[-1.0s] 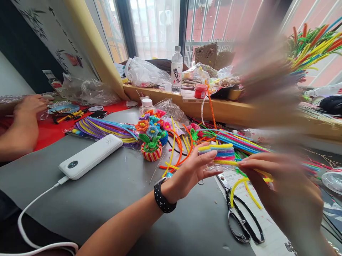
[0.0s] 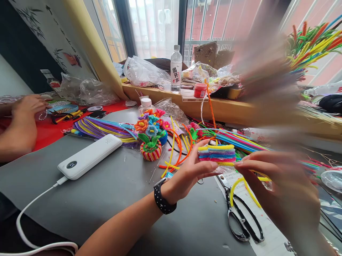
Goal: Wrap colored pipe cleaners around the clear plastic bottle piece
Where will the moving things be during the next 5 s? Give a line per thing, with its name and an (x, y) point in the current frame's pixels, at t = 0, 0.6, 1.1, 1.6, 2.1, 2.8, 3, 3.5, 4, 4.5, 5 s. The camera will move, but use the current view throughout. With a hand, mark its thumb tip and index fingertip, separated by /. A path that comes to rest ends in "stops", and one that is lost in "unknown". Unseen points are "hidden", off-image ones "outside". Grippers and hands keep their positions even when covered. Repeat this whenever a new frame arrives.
yellow pipe cleaner: (233, 164) (242, 164) (243, 168) (247, 173) (246, 169) (242, 159) (240, 158) stops
left hand: (221, 164)/(211, 140) (212, 161)/(221, 141) (209, 164)/(223, 137) (201, 164)/(225, 140) (199, 157)/(235, 152) (200, 150)/(233, 154) stops
right hand: (242, 166)/(242, 164) (255, 168)/(255, 164) (252, 175)/(255, 169) (256, 182)/(258, 178) (256, 177)/(254, 170) (256, 169)/(250, 164) (254, 170)/(249, 164) (252, 172)/(246, 168) (252, 171)/(247, 165) (250, 169)/(246, 166) (249, 170)/(246, 167)

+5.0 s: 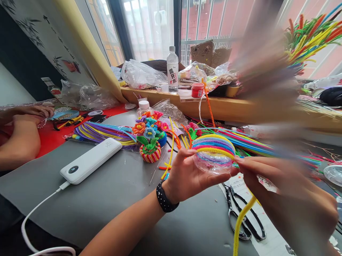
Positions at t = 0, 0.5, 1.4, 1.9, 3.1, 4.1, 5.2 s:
clear plastic bottle piece wrapped in colored pipe cleaners: (214, 154) (214, 154) (214, 154) (222, 163) (218, 160) (222, 166) (234, 172)
yellow pipe cleaner: (235, 157) (235, 157) (239, 160) (243, 176) (244, 174) (243, 176) (256, 182)
left hand: (196, 150)/(230, 151) (197, 151)/(230, 151) (199, 152)/(229, 149) (206, 159)/(234, 155) (200, 154)/(233, 154) (208, 169)/(224, 144) (210, 179)/(227, 148)
right hand: (245, 169)/(242, 165) (247, 170)/(243, 164) (246, 169)/(245, 159) (249, 174)/(236, 163) (251, 173)/(239, 165) (270, 201)/(263, 140) (245, 190)/(256, 144)

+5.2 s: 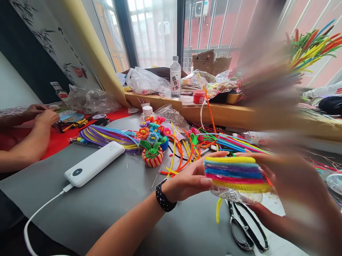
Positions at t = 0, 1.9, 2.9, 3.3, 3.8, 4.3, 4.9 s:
clear plastic bottle piece wrapped in colored pipe cleaners: (235, 178) (253, 158) (226, 174) (228, 178) (224, 173) (224, 166) (218, 157)
yellow pipe cleaner: (256, 188) (283, 165) (249, 178) (246, 187) (234, 185) (242, 166) (242, 140)
left hand: (212, 184)/(228, 154) (204, 150)/(203, 149) (230, 199)/(224, 188) (231, 200)/(227, 190) (232, 196)/(224, 187) (229, 185)/(227, 184) (220, 170)/(218, 170)
right hand: (247, 196)/(256, 151) (268, 180)/(297, 132) (246, 187)/(241, 153) (243, 190)/(230, 166) (243, 183)/(223, 168) (247, 178)/(239, 153) (276, 164)/(279, 154)

